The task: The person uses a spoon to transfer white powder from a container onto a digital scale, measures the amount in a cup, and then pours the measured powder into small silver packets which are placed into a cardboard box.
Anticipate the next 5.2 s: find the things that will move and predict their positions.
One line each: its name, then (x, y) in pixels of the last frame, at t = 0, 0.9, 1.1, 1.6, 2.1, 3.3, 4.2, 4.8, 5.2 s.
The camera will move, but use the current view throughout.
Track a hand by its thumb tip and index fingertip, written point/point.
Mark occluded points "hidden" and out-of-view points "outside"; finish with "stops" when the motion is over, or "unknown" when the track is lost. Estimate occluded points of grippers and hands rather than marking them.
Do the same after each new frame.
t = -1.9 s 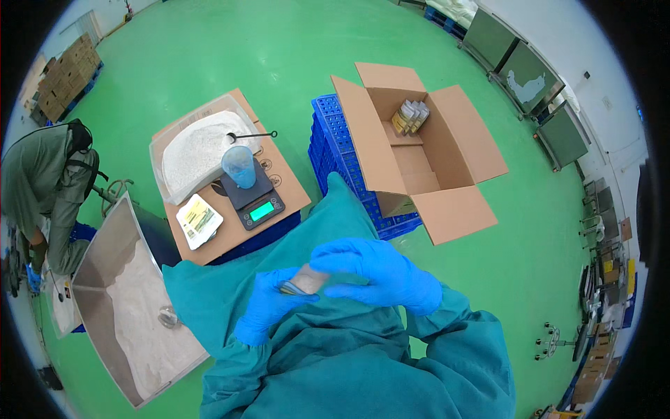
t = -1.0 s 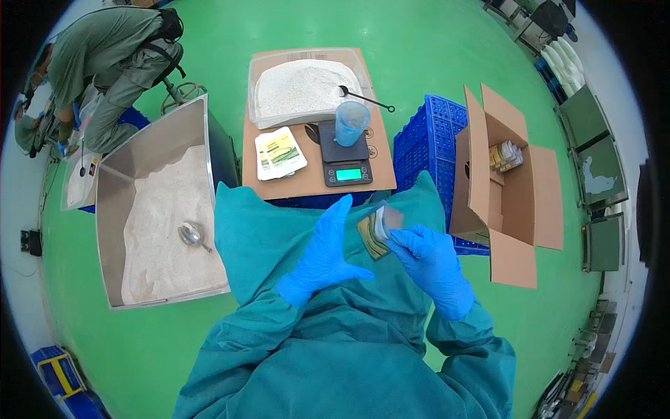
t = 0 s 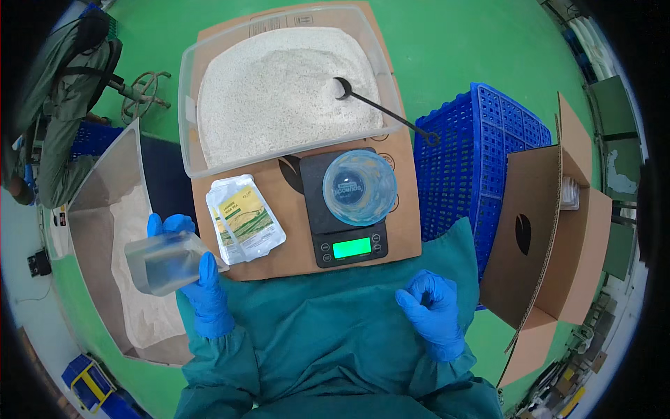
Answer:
open silver pouch with yellow-green label: (170, 264) (262, 294) (263, 288) (238, 267) (230, 264) (224, 252) (327, 305) (212, 234) (206, 237)
translucent blue plastic cup: (358, 188) (258, 204) (222, 234) (176, 245) (173, 256) (155, 266) (298, 301) (289, 313) (289, 313)
black digital scale: (344, 208) (344, 208) (344, 208) (335, 213) (385, 200) (315, 272) (268, 360) stops
left hand: (211, 252)/(154, 219) (271, 304)/(242, 254) (267, 302)/(250, 259) (252, 277)/(217, 247) (248, 272)/(206, 243) (245, 264)/(203, 229) (326, 317)/(327, 283) (248, 255)/(202, 217) (244, 260)/(205, 223)
right hand: (398, 294)/(418, 304) (271, 226)/(269, 105) (261, 240)/(204, 162) (315, 237)/(399, 197) (364, 203)/(434, 184) (326, 185)/(325, 168) (327, 236)/(362, 174) (363, 223)/(420, 181) (368, 263)/(415, 226)

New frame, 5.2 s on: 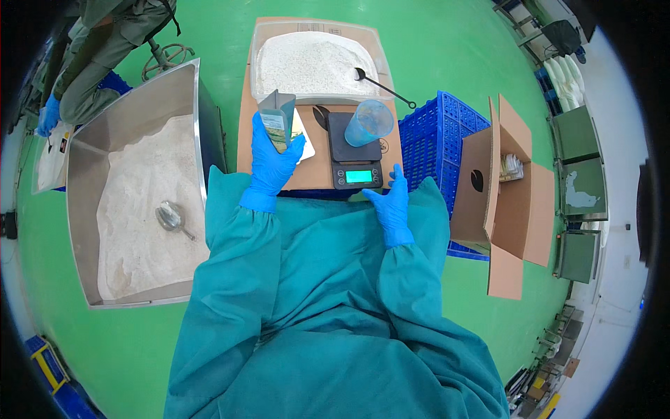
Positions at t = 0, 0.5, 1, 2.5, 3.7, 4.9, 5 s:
open silver pouch with yellow-green label: (276, 119) (277, 121) (278, 122) (290, 129) (410, 167) (406, 112) (407, 111)
right hand: (364, 193)/(399, 165) (352, 180)/(381, 157) (325, 173)/(380, 144) (369, 164)/(378, 163) (405, 186)/(394, 170) (428, 121)/(426, 110) (428, 114)/(424, 104)

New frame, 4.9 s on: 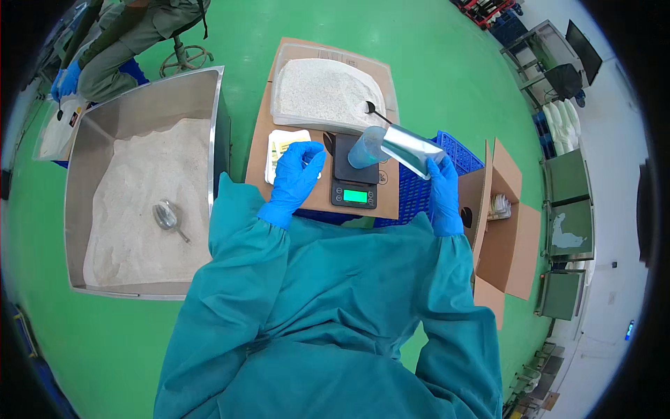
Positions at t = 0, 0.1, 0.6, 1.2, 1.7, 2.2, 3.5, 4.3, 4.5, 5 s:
open silver pouch with yellow-green label: (411, 150) (412, 149) (400, 139) (398, 135) (396, 135) (398, 132) (419, 151) (330, 195) (279, 150) (294, 143)
left hand: (322, 156)/(318, 150) (323, 155)/(320, 148) (322, 153)/(317, 147) (320, 151)/(318, 145) (320, 151)/(317, 145) (321, 151)/(317, 145) (347, 184)/(345, 151) (360, 208)/(341, 160) (309, 155)/(282, 123) (324, 157)/(297, 117)
right hand: (431, 160)/(429, 150) (431, 154)/(429, 144) (421, 136)/(420, 129) (421, 129)/(418, 122) (417, 124)/(417, 124) (418, 125)/(418, 124) (434, 167)/(431, 155) (373, 203)/(383, 192) (373, 183)/(403, 166) (362, 165)/(401, 142)

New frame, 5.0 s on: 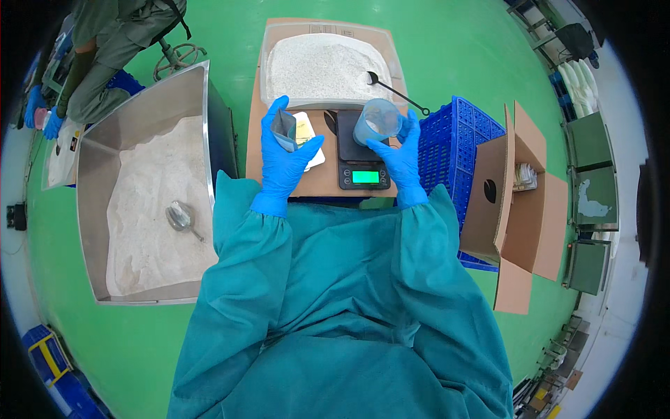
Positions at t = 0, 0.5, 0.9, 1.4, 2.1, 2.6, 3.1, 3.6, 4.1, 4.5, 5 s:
open silver pouch with yellow-green label: (285, 130) (276, 126) (272, 125) (274, 123) (278, 124) (282, 124) (317, 133) (359, 154) (360, 153) (311, 132) (316, 135)
long black spoon: (398, 93) (398, 93) (398, 93) (398, 93) (398, 93) (382, 82) (413, 91) (393, 131) (409, 128) (432, 130) (433, 135)
left hand: (320, 141)/(284, 102) (308, 133)/(284, 105) (301, 128)/(278, 103) (304, 129)/(278, 103) (307, 130)/(281, 104) (313, 134)/(286, 105) (336, 148)/(319, 114) (361, 182)/(353, 136) (363, 183)/(356, 137) (333, 147)/(307, 111) (337, 152)/(312, 114)
right hand: (367, 143)/(409, 113) (399, 151)/(419, 142) (379, 144)/(415, 119) (392, 153)/(421, 133) (416, 137)/(432, 123) (402, 91)/(401, 85) (470, 104)/(460, 99) (413, 120)/(411, 121) (449, 121)/(438, 123) (468, 139)/(458, 136) (468, 142)/(458, 138)

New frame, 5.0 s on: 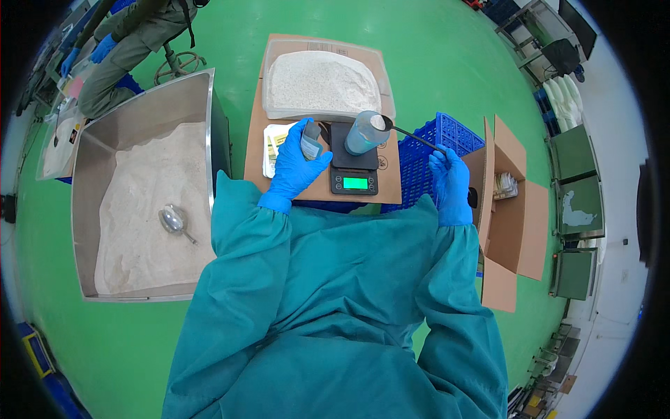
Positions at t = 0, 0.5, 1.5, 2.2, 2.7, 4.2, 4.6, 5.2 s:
long black spoon: (416, 137) (410, 136) (412, 135) (415, 134) (394, 93) (410, 132) stops
right hand: (449, 149)/(439, 146) (449, 144)/(437, 142) (451, 150)/(441, 146) (451, 150)/(442, 146) (408, 102)/(407, 96) (451, 139)/(439, 138) unknown

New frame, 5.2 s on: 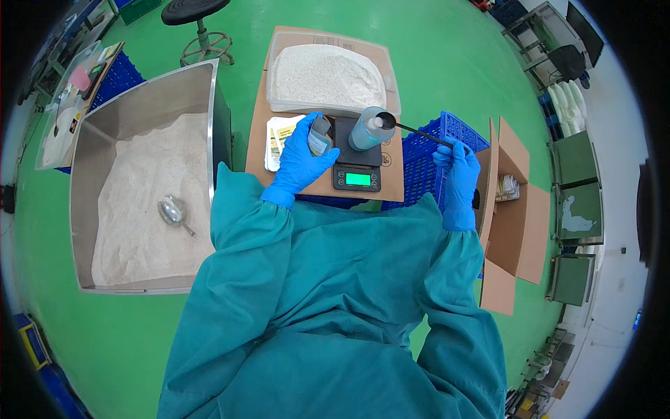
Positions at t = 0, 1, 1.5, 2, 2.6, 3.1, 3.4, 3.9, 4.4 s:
long black spoon: (417, 131) (418, 129) (418, 128) (418, 129) (428, 88) (427, 102) (415, 123) (397, 134) (409, 128)

